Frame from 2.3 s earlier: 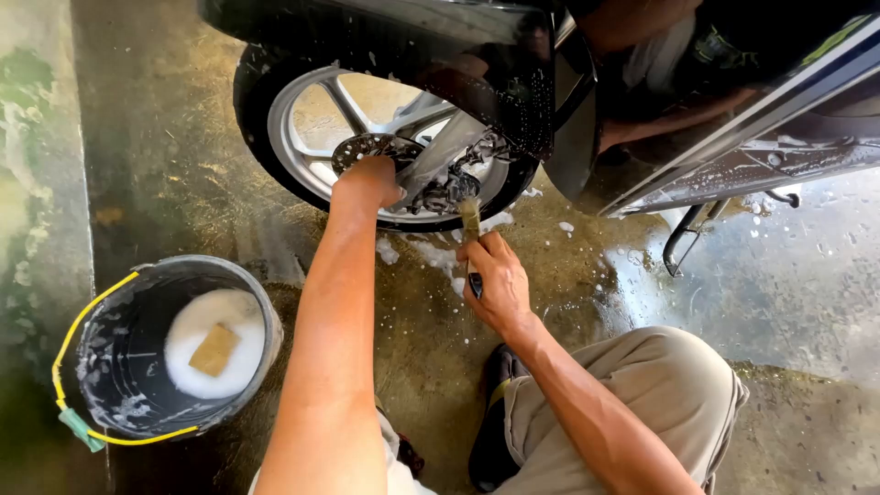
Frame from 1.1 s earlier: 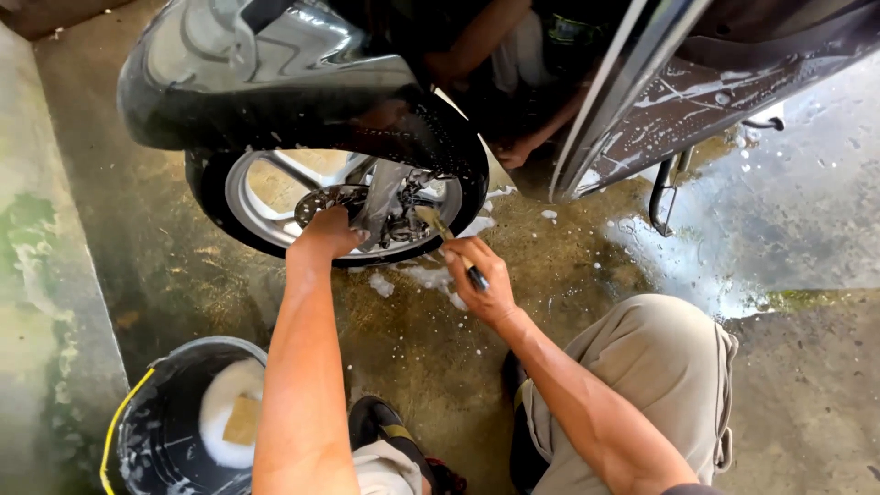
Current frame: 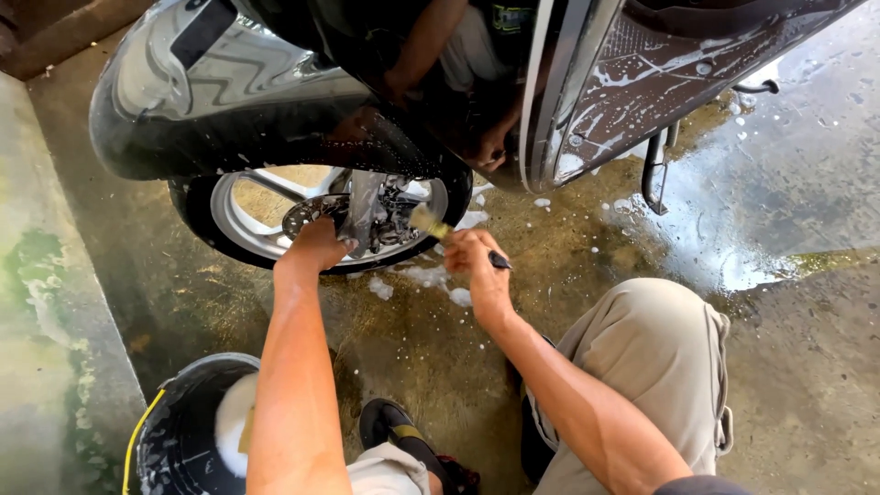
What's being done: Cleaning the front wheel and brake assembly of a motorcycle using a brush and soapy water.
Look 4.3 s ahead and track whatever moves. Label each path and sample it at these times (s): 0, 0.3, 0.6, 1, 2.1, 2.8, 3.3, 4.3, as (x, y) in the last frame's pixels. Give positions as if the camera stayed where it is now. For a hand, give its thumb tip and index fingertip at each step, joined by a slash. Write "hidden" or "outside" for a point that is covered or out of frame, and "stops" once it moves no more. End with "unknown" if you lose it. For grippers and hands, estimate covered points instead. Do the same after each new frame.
wooden paintbrush with black-tipped handle: (458, 241) (461, 237) (446, 226) (453, 230) (427, 233) (414, 225) (393, 229) (353, 243)
left hand: (352, 240)/(327, 227) (353, 242)/(327, 226) (361, 236)/(337, 222) (371, 215)/(349, 204) (367, 210)/(352, 197) (369, 209)/(356, 190) (371, 202)/(359, 160) (328, 195)/(347, 185)
right hand: (464, 236)/(453, 240) (462, 233)/(454, 237) (450, 224)/(441, 224) (454, 227)/(446, 228) (425, 235)/(413, 239) (410, 228)/(399, 229) (383, 241)/(376, 237) (353, 259)/(343, 255)

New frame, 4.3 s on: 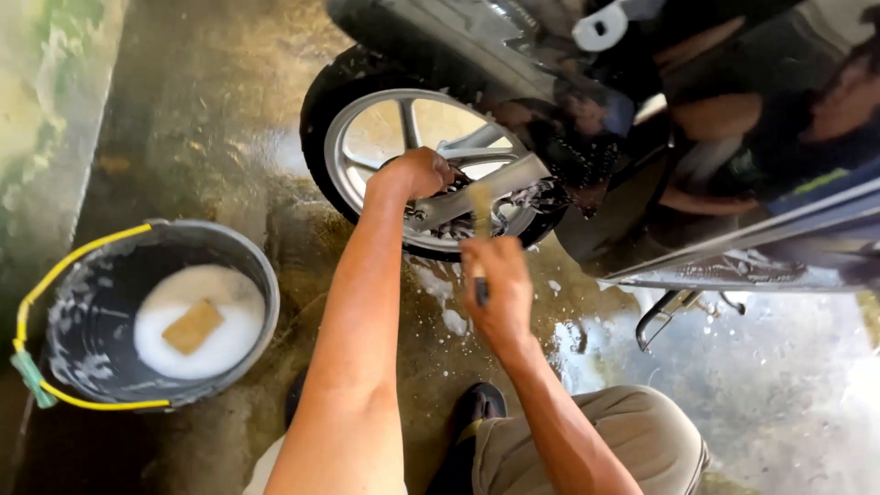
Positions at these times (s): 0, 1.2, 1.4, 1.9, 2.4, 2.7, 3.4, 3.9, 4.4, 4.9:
wooden paintbrush with black-tipped handle: (480, 243) (412, 224) (420, 226) (439, 218) (434, 214) (419, 222) (438, 265) (412, 231) (474, 207) (511, 229)
left hand: (434, 181)/(451, 184) (405, 169)/(406, 165) (410, 172)/(413, 171) (410, 177)/(410, 171) (412, 175)/(414, 169) (413, 178)/(413, 173) (414, 181)/(414, 175) (415, 177)/(409, 172) (417, 177)/(420, 168) (425, 175)/(431, 163)
right hand: (471, 256)/(463, 246) (395, 232)/(396, 218) (414, 240)/(403, 222) (433, 227)/(423, 215) (427, 254)/(425, 231) (415, 260)/(411, 240) (432, 292)/(428, 274) (401, 269)/(401, 252) (464, 217)/(458, 206) (507, 240)/(495, 228)

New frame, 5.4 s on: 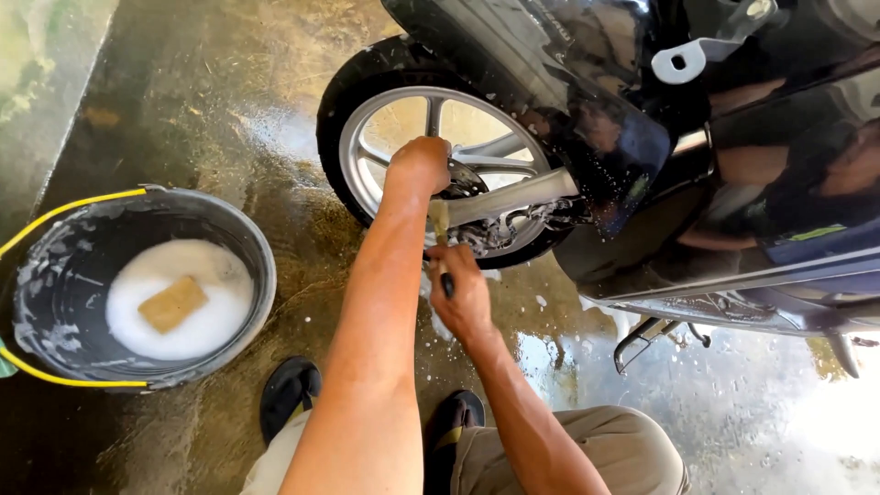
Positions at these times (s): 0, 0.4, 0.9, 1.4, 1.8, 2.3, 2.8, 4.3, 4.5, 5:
wooden paintbrush with black-tipped handle: (443, 249) (448, 269) (478, 266) (467, 263) (468, 262) (483, 261) (470, 256) (510, 252) (554, 256) (529, 256)
left hand: (439, 174)/(442, 166) (437, 176)/(434, 168) (440, 182)/(437, 171) (440, 181)/(438, 170) (436, 180)/(439, 172) (432, 178)/(437, 172) (432, 176)/(437, 171) (503, 194)/(521, 175) (502, 189)/(518, 174) (544, 189)/(534, 162)
right hand: (435, 264)/(427, 254) (443, 282)/(435, 276) (475, 266)/(469, 255) (459, 263)/(455, 252) (461, 263)/(459, 252) (478, 260)/(480, 252) (466, 257)/(463, 245) (495, 266)/(493, 257) (537, 261)/(534, 250) (516, 266)/(510, 257)

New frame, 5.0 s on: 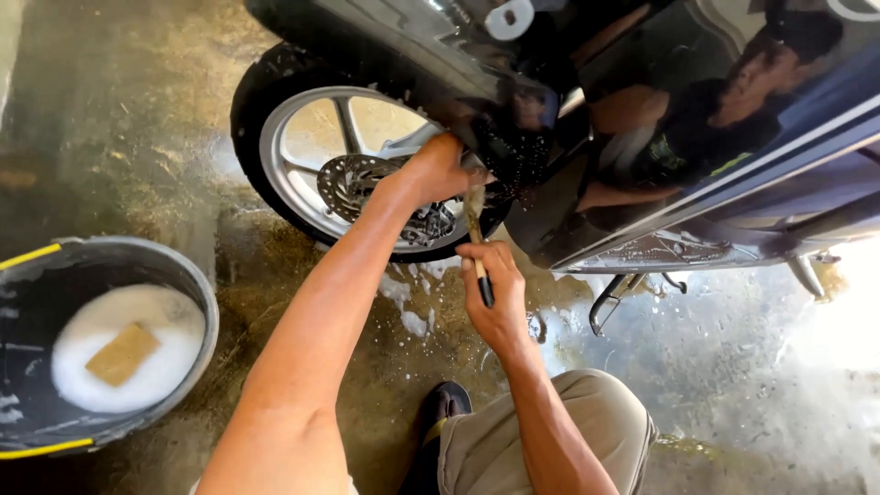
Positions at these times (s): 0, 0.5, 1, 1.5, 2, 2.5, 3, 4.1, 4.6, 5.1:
wooden paintbrush with black-tipped handle: (477, 247) (497, 265) (508, 273) (526, 271) (520, 270) (540, 285) (538, 287) (582, 297) (577, 294) (569, 293)
motorcycle front wheel with fork and fender: (371, 165) (371, 165) (371, 165) (371, 165) (371, 165) (371, 165) (371, 165) (430, 192) (442, 180) (448, 168)
left hand: (488, 176)/(476, 150) (473, 196)/(474, 183) (476, 200)/(477, 184) (466, 209)/(466, 190) (430, 193)/(430, 171) (458, 213)/(447, 205) (471, 230)/(463, 202) (581, 186)/(581, 113) (570, 164)/(597, 70) (570, 144)/(595, 59)
right hand: (467, 260)/(458, 252) (488, 268)/(482, 255) (506, 282)/(497, 281) (519, 270)/(514, 257) (516, 271)/(515, 258) (537, 288)/(533, 280) (532, 298)/(526, 290) (571, 306)/(572, 292) (567, 306)/(566, 293) (562, 306)/(557, 293)

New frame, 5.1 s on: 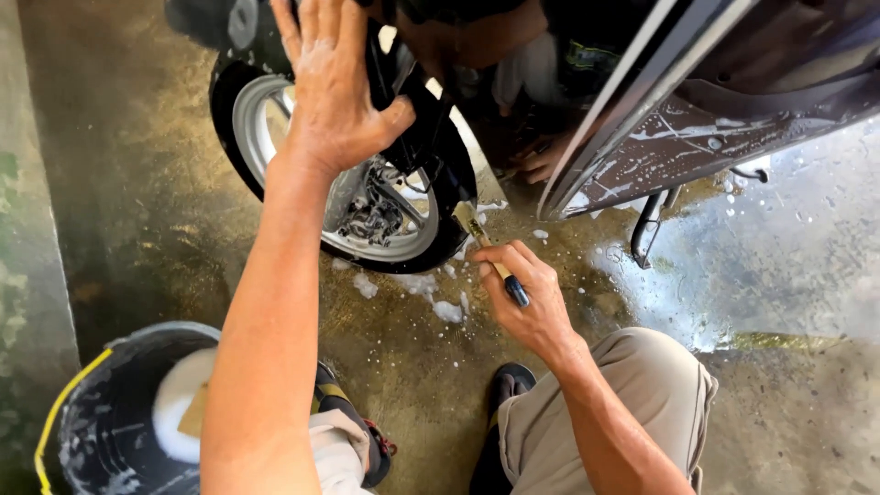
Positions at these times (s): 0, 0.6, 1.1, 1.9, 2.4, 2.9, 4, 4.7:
wooden paintbrush with black-tipped handle: (491, 254) (464, 227) (436, 224) (426, 213) (424, 210) (394, 231) (381, 235) (386, 227)
motorcycle front wheel with fork and fender: (340, 165) (317, 173) (335, 158) stops
left hand: (408, 97)/outside (403, 102)/(347, 23) (408, 194)/(400, 177) (395, 161)/(403, 161) (395, 168)/(404, 166) (348, 183)/(304, 167) (378, 173)/(367, 142) (379, 175)/(373, 142)
right hand: (488, 271)/(477, 259) (460, 246)/(452, 229) (437, 239)/(423, 219) (431, 227)/(410, 209) (423, 223)/(406, 208) (398, 245)/(379, 233) (381, 248)/(368, 239) (396, 244)/(376, 240)

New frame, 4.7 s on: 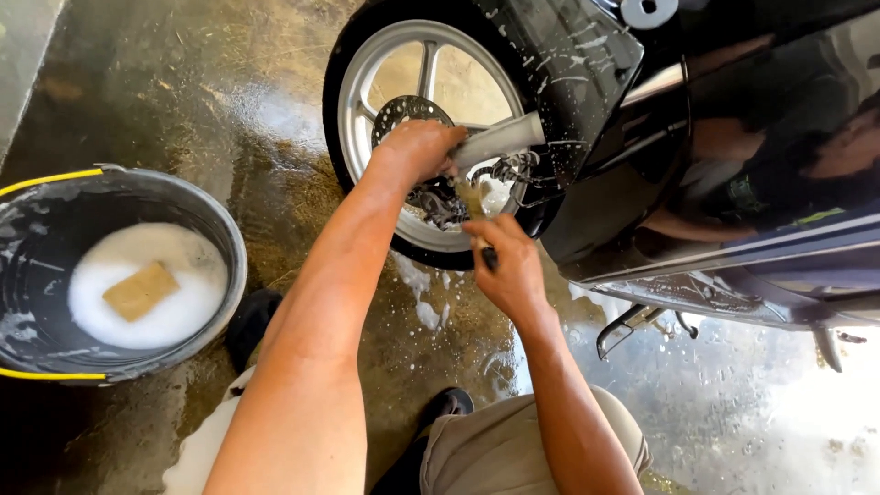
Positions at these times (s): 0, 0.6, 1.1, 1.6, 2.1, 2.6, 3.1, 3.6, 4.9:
wooden paintbrush with black-tipped handle: (477, 224) (489, 240) (496, 248) (517, 243) (513, 248) (515, 252) (499, 259) (497, 268) (481, 264)
left hand: (449, 170)/(462, 140) (447, 170)/(457, 144) (444, 169)/(457, 142) (442, 178)/(446, 151) (449, 184)/(440, 158) (446, 181)/(440, 157) (435, 174)/(429, 147) (452, 173)/(447, 147) (444, 179)/(441, 156)
right hand: (474, 242)/(462, 230) (486, 243)/(478, 235) (495, 248)/(483, 244) (518, 238)/(511, 233) (517, 238)/(505, 233) (516, 248)/(510, 236) (497, 244)/(479, 250) (495, 258)/(484, 259) (474, 275)/(470, 271)

